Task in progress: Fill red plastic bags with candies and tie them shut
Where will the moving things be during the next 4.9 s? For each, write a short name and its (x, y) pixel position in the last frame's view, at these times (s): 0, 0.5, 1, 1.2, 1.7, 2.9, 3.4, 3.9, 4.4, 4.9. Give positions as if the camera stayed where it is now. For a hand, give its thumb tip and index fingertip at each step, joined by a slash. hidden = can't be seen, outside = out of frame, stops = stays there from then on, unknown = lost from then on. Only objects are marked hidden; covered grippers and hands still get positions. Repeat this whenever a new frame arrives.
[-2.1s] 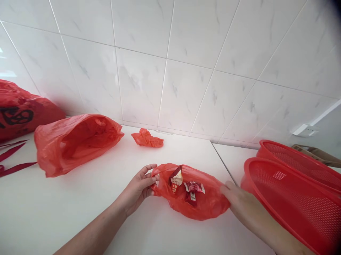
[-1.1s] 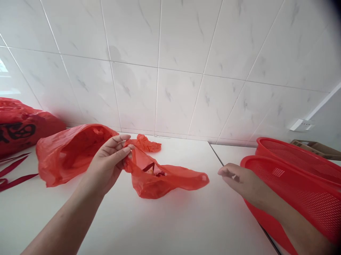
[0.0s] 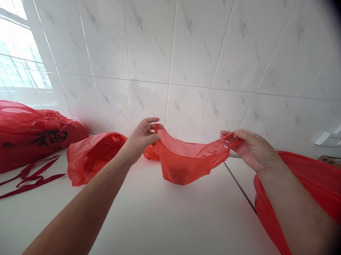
small red plastic bag of candies: (186, 161) (189, 180) (191, 182) (190, 182) (187, 184) (189, 188) hidden hidden hidden hidden
small red plastic bag: (151, 153) (151, 153) (151, 153) (151, 153) (151, 153) (151, 153) (151, 153) (151, 153) (156, 153) (176, 166)
left hand: (161, 136)/(161, 121) (183, 150)/(193, 150) (185, 165)/(188, 166) (180, 160)/(180, 164) (180, 163)/(179, 167) (172, 189)/(187, 177) unknown
right hand: (232, 133)/(234, 139) (197, 152)/(191, 146) (196, 153)/(186, 161) (193, 159)/(185, 167) (191, 161)/(185, 158) (205, 169)/(204, 170) (203, 170)/(202, 170) (202, 171)/(201, 171) (203, 170)/(201, 170) (180, 172)/(181, 165)

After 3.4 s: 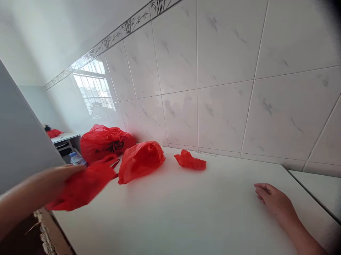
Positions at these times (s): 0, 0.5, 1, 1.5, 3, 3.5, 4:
small red plastic bag: (190, 161) (190, 161) (190, 161) (216, 178) (236, 198) (229, 192) (223, 200)
right hand: (257, 188)/(255, 188) (255, 189)/(253, 189) (256, 188)/(254, 188) (220, 185)/(221, 177) (285, 180)/(281, 177) (248, 172)/(242, 164) (246, 214)/(243, 206)

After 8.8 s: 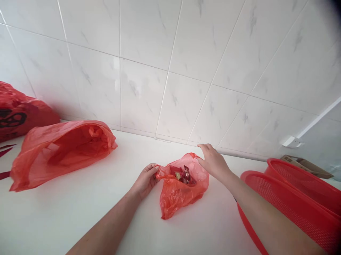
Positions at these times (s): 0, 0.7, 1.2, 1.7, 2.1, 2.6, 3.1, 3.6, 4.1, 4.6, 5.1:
small red plastic bag: (182, 184) (192, 158) (181, 200) (181, 184) (177, 173) (174, 172) (172, 162) (167, 165) (170, 167) (171, 176) (171, 178)
left hand: (159, 167)/(159, 170) (159, 118)/(155, 114) (180, 132)/(182, 122) (186, 152)/(191, 150) (174, 138)/(172, 143) (171, 145)/(170, 149) (150, 151)/(149, 154) (161, 157)/(158, 152) (158, 156)/(159, 157) (165, 159)/(165, 158) (170, 171)/(165, 155)
right hand: (199, 160)/(197, 150) (243, 126)/(244, 131) (199, 140)/(191, 133) (196, 138)/(187, 150) (189, 142)/(179, 142) (182, 147)/(176, 144) (190, 157)/(189, 155) (179, 153)/(176, 158) (182, 147)/(178, 148) (166, 160)/(161, 156) (170, 156)/(164, 154)

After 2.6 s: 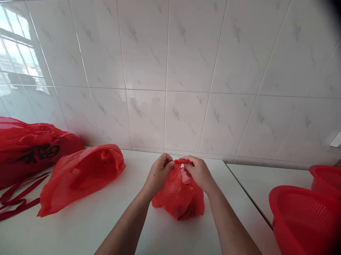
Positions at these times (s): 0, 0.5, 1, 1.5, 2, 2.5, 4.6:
small red plastic bag: (178, 193) (178, 180) (174, 184) (176, 187) (177, 198) (177, 200) hidden
left hand: (173, 162)/(172, 166) (153, 171)/(152, 174) (164, 176)/(163, 170) (162, 174)/(165, 175) (169, 178)/(169, 177) (176, 191)/(170, 173) (105, 171)/(101, 173)
right hand: (185, 163)/(179, 161) (199, 172)/(198, 170) (185, 169)/(184, 174) (187, 163)/(184, 164) (170, 179)/(165, 175) (173, 175)/(167, 172) (188, 177)/(187, 178)

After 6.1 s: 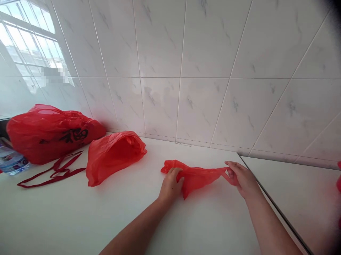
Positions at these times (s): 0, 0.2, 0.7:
small red plastic bag: (195, 178) (196, 182) (186, 177)
left hand: (183, 179)/(185, 172) (179, 175)/(179, 169) (173, 165)/(172, 163)
right hand: (228, 162)/(227, 163) (226, 158)/(224, 155) (194, 178)/(191, 168)

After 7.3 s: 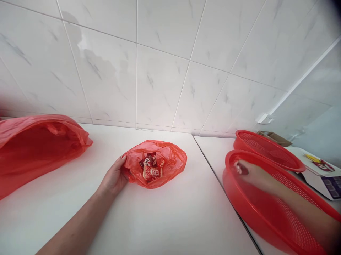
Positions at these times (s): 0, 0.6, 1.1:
left hand: (129, 157)/(131, 155) (127, 156)/(133, 154) (126, 157)/(126, 162)

